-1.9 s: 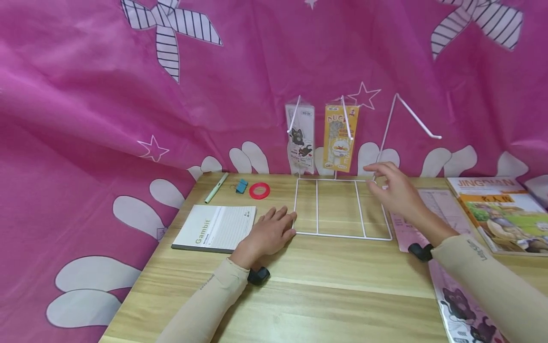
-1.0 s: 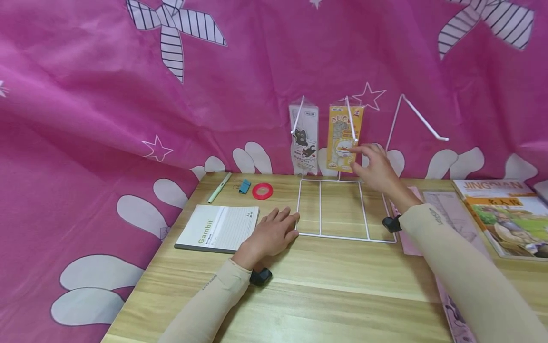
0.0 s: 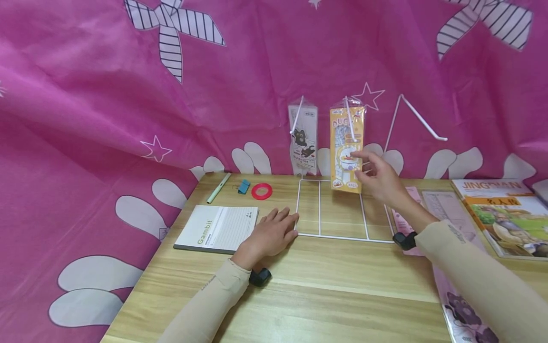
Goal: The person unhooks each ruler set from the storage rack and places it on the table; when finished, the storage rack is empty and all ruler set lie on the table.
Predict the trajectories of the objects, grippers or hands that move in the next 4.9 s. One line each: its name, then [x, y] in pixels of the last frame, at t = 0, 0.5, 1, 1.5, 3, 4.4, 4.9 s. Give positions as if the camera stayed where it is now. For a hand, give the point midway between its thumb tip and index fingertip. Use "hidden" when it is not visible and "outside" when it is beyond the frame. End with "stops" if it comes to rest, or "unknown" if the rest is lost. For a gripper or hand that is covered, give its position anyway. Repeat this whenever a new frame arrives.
yellow duck ruler set: [347, 150] [350, 155] [351, 161] [355, 171] [364, 201] [399, 265] [410, 284]
right hand: [349, 162] [356, 164] [358, 171] [362, 182] [379, 217] [412, 275] [418, 289]

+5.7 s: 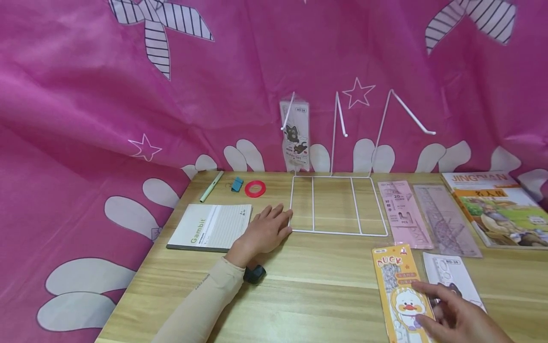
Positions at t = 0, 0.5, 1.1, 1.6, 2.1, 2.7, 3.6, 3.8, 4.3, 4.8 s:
right hand: [410, 304] [414, 304] [413, 305] [407, 298] [376, 260] [339, 200] [306, 160] [304, 155] [298, 150] [300, 151]

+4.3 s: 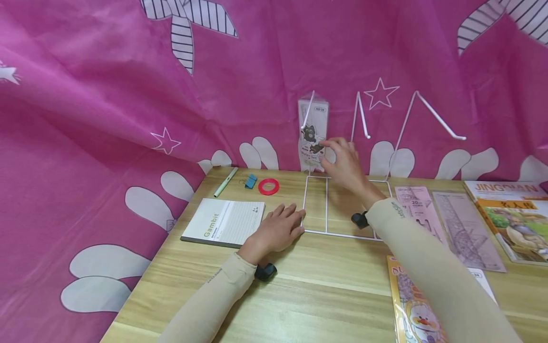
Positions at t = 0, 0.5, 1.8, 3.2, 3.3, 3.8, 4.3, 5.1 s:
white black-cat ruler set: [313, 136] [313, 140] [315, 160] [313, 189] [313, 188] [325, 201] [347, 233] [366, 278]
right hand: [315, 150] [317, 150] [322, 164] [324, 197] [325, 197] [338, 210] [357, 237] [372, 275]

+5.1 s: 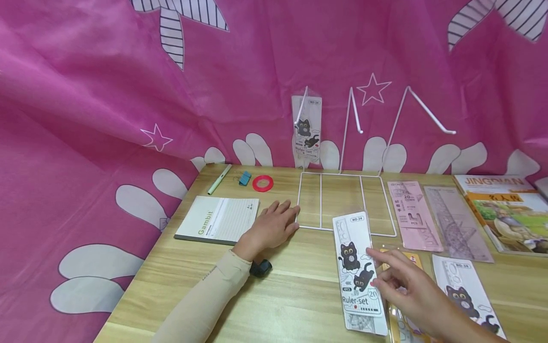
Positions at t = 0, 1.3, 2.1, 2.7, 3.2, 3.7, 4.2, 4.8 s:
white black-cat ruler set: [359, 272] [362, 290] stops
right hand: [366, 269] [370, 296] [368, 297] [357, 254] [343, 210] [332, 179] [321, 164] [313, 151]

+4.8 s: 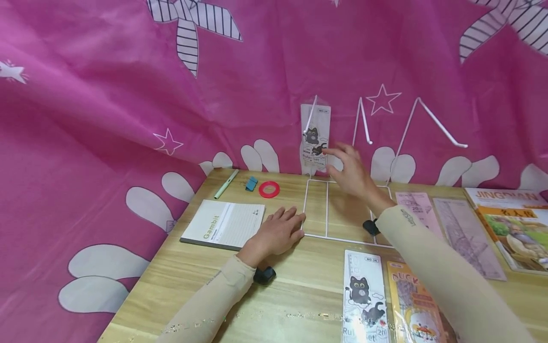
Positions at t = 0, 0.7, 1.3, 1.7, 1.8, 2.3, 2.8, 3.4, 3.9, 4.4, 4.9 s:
white black-cat ruler set: [314, 139] [314, 138] [317, 145] [313, 153] [312, 156] [310, 169] [307, 185] [305, 198] [309, 205] [323, 229] [333, 254]
right hand: [320, 158] [316, 153] [322, 156] [318, 165] [318, 167] [317, 180] [319, 192] [320, 207] [325, 213] [336, 233] [342, 256]

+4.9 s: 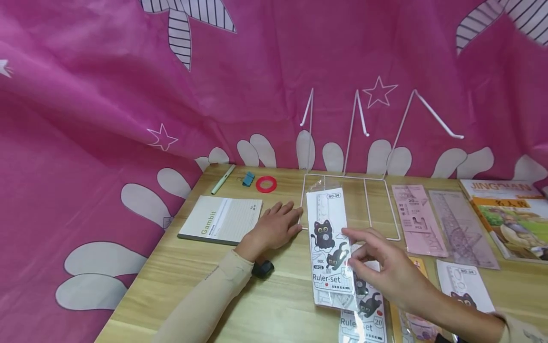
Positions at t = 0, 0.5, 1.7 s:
white black-cat ruler set: [330, 248] [331, 277] hidden
right hand: [339, 249] [336, 273] unknown

